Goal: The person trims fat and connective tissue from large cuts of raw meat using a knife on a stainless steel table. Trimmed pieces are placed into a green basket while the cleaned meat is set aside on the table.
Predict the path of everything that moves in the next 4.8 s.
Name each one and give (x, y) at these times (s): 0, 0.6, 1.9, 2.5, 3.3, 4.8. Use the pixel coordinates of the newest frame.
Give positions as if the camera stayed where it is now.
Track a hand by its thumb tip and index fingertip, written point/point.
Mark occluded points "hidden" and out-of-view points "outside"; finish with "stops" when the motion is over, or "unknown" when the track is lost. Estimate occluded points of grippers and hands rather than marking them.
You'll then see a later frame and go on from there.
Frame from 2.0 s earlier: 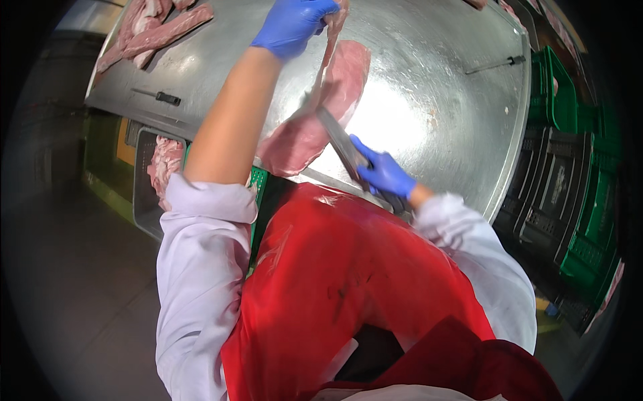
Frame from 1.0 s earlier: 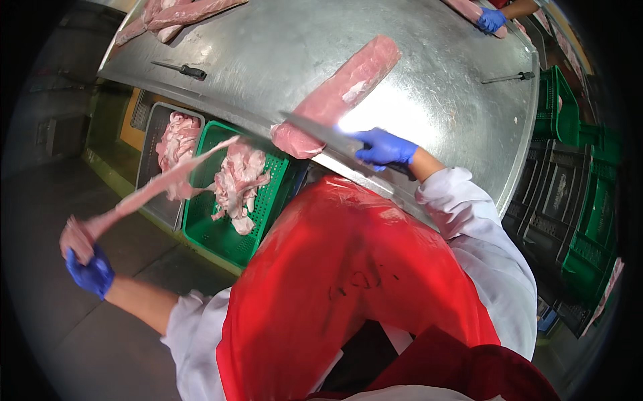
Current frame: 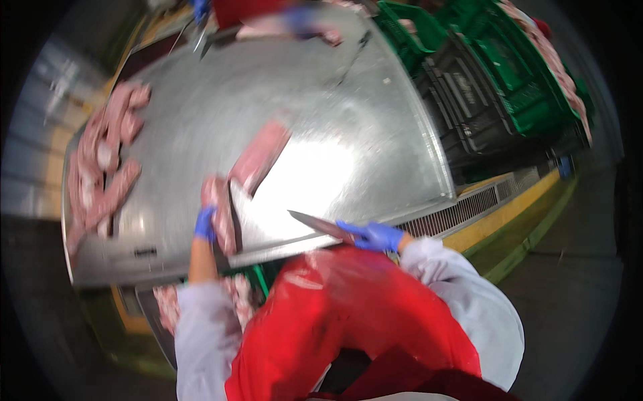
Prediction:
large black-handled knife: (337, 232) (435, 180) (419, 174) (363, 168) (329, 171) (402, 148)
raw pork loin: (259, 157) (259, 157) (432, 2) hidden hidden hidden
cut half of pork loin: (220, 213) outside hidden hidden hidden hidden
raw pork loin: (114, 194) (114, 194) (114, 194) (114, 194) (122, 185) (337, 143)
left hand: (217, 204)/(224, 203) outside (382, 25)/(369, 19) (167, 192)/(153, 185) (166, 180)/(157, 166) (361, 138)/(357, 135)
right hand: (359, 242)/(342, 220) (439, 203)/(443, 177) (430, 198)/(428, 175) (382, 188)/(373, 164) (342, 194)/(341, 168) (401, 162)/(408, 140)

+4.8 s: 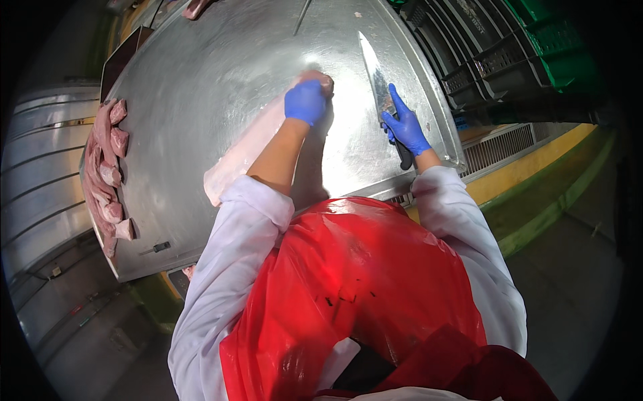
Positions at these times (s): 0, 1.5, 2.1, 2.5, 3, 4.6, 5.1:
large black-handled knife: (383, 98) (331, 135) (312, 137) (308, 162) (278, 149) (239, 202) (224, 214)
raw pork loin: (263, 135) (279, 130) (274, 130) (274, 123) (261, 135) (252, 148) (252, 148)
strip of fat trimming: hidden hidden hidden (285, 81) (260, 114) hidden hidden
left hand: (325, 96)/(321, 92) (298, 81)/(292, 84) (295, 71)/(290, 74) (293, 65)/(285, 71) (292, 64)/(280, 71) unknown
right hand: (382, 117)/(390, 86) (328, 132)/(317, 107) (309, 136)/(303, 110) (302, 156)/(293, 125) (274, 151)/(268, 133) (242, 212)/(237, 192) (227, 227)/(223, 200)

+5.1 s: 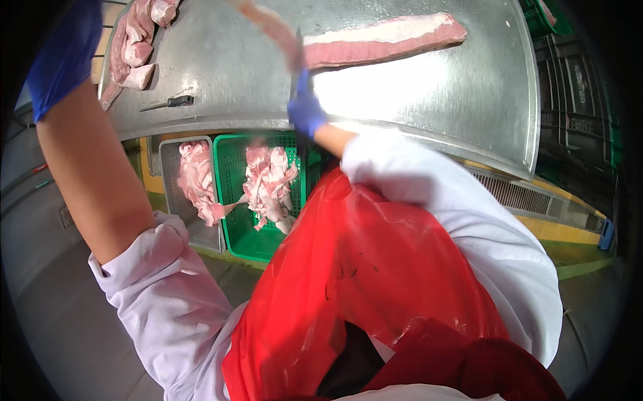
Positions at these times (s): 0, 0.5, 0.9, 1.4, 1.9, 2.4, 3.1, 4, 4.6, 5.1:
large black-handled knife: (300, 85) (330, 77) (458, 22) (457, 57) (507, 112) (502, 106) (447, 67) (414, 87) (483, 114) (401, 82)
raw pork loin: (380, 43) (380, 43) (380, 43) (390, 39) (407, 51) (386, 56) (404, 60) (396, 50) (372, 58) (374, 57)
strip of fat trimming: hidden (108, 157) (203, 208) hidden hidden hidden hidden hidden hidden hidden
wide strip of fat trimming: hidden hidden hidden hidden hidden hidden hidden (417, 25) (407, 42) (396, 37)
right hand: (294, 102)/(310, 71) (334, 92)/(330, 58) (459, 30)/(460, 11) (463, 51)/(462, 29) (512, 130)/(509, 104) (500, 117)/(508, 96) (443, 73)/(451, 54) (412, 86)/(420, 64) (478, 125)/(494, 105) (399, 81)/(412, 58)

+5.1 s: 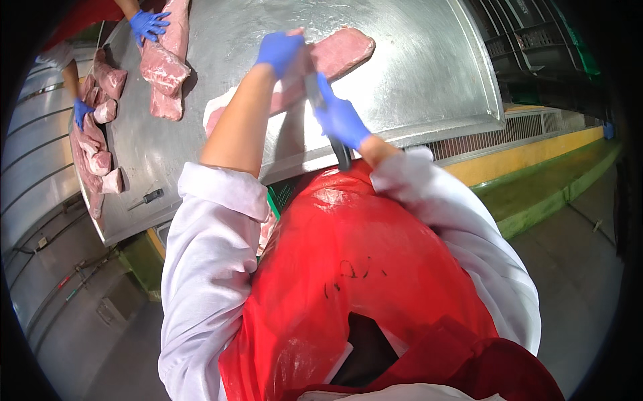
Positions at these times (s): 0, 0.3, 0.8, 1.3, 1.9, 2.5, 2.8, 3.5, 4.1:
large black-handled knife: (318, 102) (306, 104) (286, 106) (269, 110) (232, 143) (233, 186) (223, 173) (265, 152) (291, 66)
raw pork loin: (288, 85) (288, 85) (288, 85) (288, 85) (288, 85) (288, 85) (288, 85) (285, 116) (305, 106)
wide strip of fat trimming: (295, 55) (284, 58) (264, 66) (268, 76) (187, 121) (154, 293) (128, 261) (170, 329) hidden
left hand: (298, 40)/(298, 41) (303, 32)/(296, 35) (291, 20)/(286, 32) (326, 43)/(323, 33) (200, 44)/(187, 33) (117, 343)/(112, 344) (85, 323)/(78, 315) outside (295, 148)/(275, 124)
right hand: (315, 104)/(320, 70) (303, 106)/(307, 76) (276, 102)/(280, 90) (265, 119)/(269, 102) (236, 153)/(236, 126) (244, 193)/(222, 176) (233, 174)/(210, 161) (272, 150)/(242, 140) (292, 70)/(284, 42)

